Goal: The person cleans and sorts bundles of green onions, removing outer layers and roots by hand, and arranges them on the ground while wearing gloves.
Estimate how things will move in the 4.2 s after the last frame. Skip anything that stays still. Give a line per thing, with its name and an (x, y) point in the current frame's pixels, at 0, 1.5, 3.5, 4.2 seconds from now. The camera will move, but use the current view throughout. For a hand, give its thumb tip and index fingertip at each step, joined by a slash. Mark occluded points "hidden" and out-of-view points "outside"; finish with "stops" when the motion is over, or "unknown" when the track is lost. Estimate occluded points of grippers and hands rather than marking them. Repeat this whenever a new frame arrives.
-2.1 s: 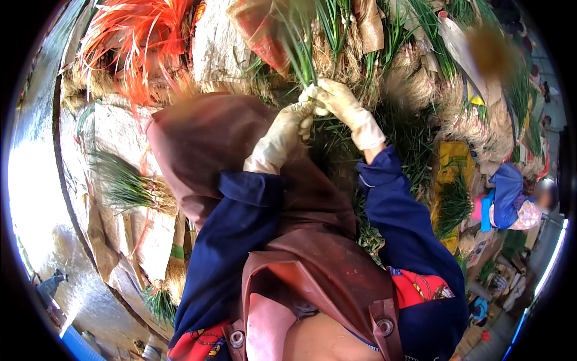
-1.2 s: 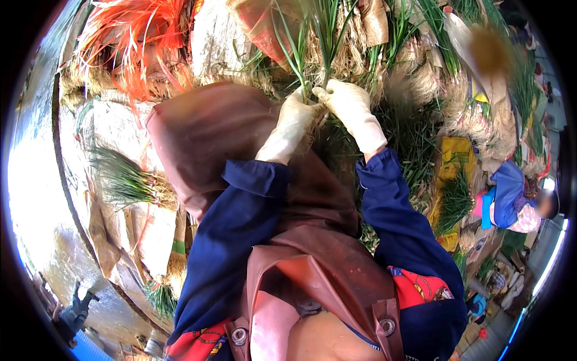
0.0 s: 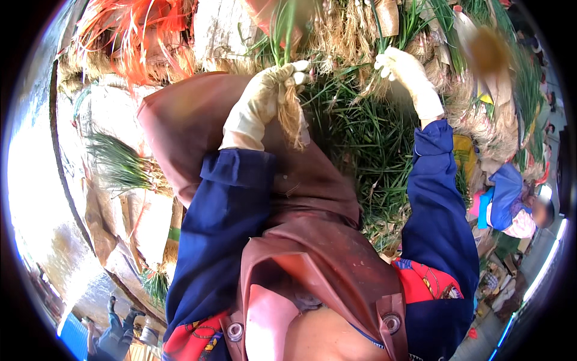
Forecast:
bunch of green onions: (283, 61) (296, 62) (317, 79) (312, 77)
left hand: (288, 65)/(301, 65) (320, 75)/(320, 63) (334, 94)/(341, 94) (321, 87)/(332, 80)
right hand: (376, 54)/(375, 58) (351, 86)/(339, 87) (397, 92)/(402, 93) (382, 61)/(377, 65)

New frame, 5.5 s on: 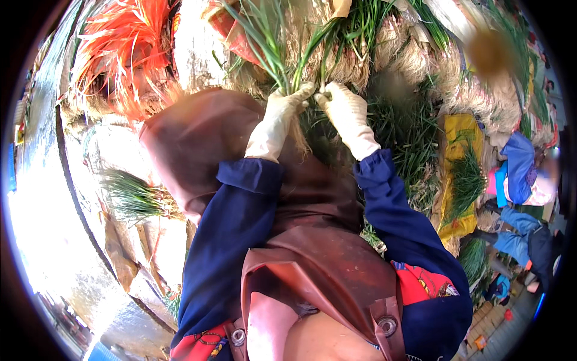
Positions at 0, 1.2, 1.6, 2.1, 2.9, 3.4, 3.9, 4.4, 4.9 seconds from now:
bunch of green onions: (287, 83) (243, 49) (272, 73) (297, 92) (247, 91) (249, 99) (267, 95) (277, 88) (272, 93)
green onion: hidden (390, 32) (387, 32) (351, 39) hidden hidden hidden hidden hidden
green onion: hidden hidden hidden hidden (356, 45) (324, 59) (289, 64) (305, 62) (302, 60)
left hand: (308, 87)/(306, 85) (209, 79)/(251, 40) (292, 68)/(310, 66) (323, 102)/(325, 102) (247, 100)/(273, 83) (277, 99)/(278, 87) (292, 98)/(289, 97) (297, 95)/(296, 90) (298, 98)/(291, 93)
right hand: (318, 97)/(327, 92) (318, 140)/(323, 135) (370, 58)/(379, 65) (336, 79)/(332, 80) (325, 76)/(326, 83) (326, 52)/(311, 59) (285, 82)/(300, 87) (301, 133)/(311, 148) (294, 90)/(292, 90)

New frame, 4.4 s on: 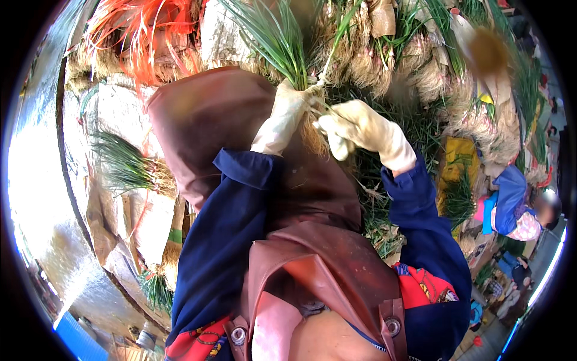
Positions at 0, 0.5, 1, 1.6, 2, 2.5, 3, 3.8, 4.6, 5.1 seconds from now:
bunch of green onions: (298, 77) (294, 80) (275, 67) (249, 77) (284, 71) (281, 73) (265, 37) (283, 53) (287, 52) (298, 51)
green onion: hidden hidden hidden (311, 58) (316, 51) (300, 53) hidden hidden hidden hidden
green onion: hidden hidden hidden hidden hidden hidden hidden hidden (358, 19) (339, 37)
left hand: (317, 87)/(316, 82) (320, 89)/(312, 83) (289, 69)/(307, 71) (275, 82)/(274, 74) (313, 86)/(308, 81) (309, 91)/(308, 88) (290, 44)/(292, 31) (307, 53)/(308, 47) (314, 54)/(314, 51) (321, 51)/(323, 49)
right hand: (324, 122)/(330, 139) (317, 81)/(315, 80) (332, 101)/(326, 104) (304, 74)/(294, 75) (324, 96)/(328, 97) (303, 79)/(307, 77) (347, 13)/(352, 14) outside (355, 33)/(348, 35) (338, 58)/(329, 57)

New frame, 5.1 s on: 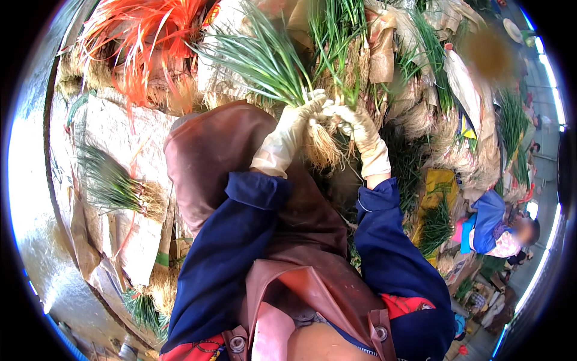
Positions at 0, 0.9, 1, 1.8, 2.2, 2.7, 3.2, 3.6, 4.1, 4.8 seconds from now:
bunch of green onions: (298, 95) (271, 99) (278, 100) (275, 98) (274, 96) (276, 99) (300, 103) (299, 104) (291, 106) (264, 114)
green onion: (341, 86) (336, 111) (336, 112) hidden hidden hidden hidden hidden hidden hidden
green onion: hidden hidden hidden hidden hidden (369, 56) (368, 79) (326, 88) hidden hidden
left hand: (321, 98)/(322, 93) (299, 100)/(297, 92) (301, 100)/(300, 92) (298, 100)/(297, 92) (298, 99)/(298, 92) (304, 104)/(304, 97) (321, 115)/(320, 111) (320, 116)/(323, 113) (312, 116)/(314, 108) (286, 120)/(287, 109)
right hand: (338, 109)/(329, 105) (343, 151)/(350, 126) (331, 130)/(336, 99) (327, 54)/(334, 37) (394, 79)/(392, 75) (379, 82)/(375, 86) (388, 104)/(380, 103) (336, 126)/(336, 124) (319, 112)/(327, 113) (335, 133)/(336, 132)

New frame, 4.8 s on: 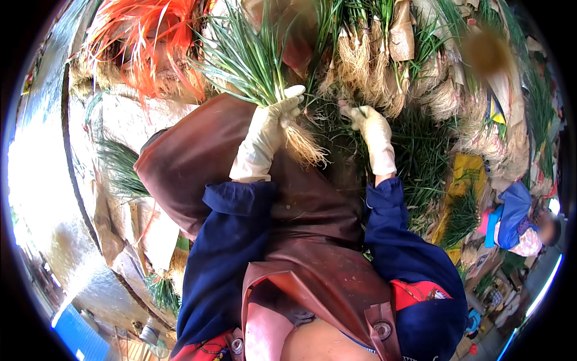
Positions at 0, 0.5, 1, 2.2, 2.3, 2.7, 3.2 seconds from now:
bunch of green onions: (270, 96) (256, 104) (288, 94) (260, 85) (231, 87) (244, 80) (254, 80)
green onion: (323, 63) (317, 76) (333, 63) hidden hidden hidden hidden
green onion: hidden hidden hidden hidden hidden (325, 33) (317, 51)
left hand: (295, 101)/(297, 89) (293, 104)/(293, 94) (317, 105)/(318, 100) (278, 93)/(305, 81) (252, 83)/(272, 65) (267, 75)/(279, 65) (278, 75)/(282, 68)
right hand: (353, 112)/(355, 111) (314, 90)/(311, 94) (330, 69)/(331, 77) (346, 40)/(341, 43) (343, 29)/(343, 36) (336, 30)/(332, 33) (355, 132)/(358, 128)

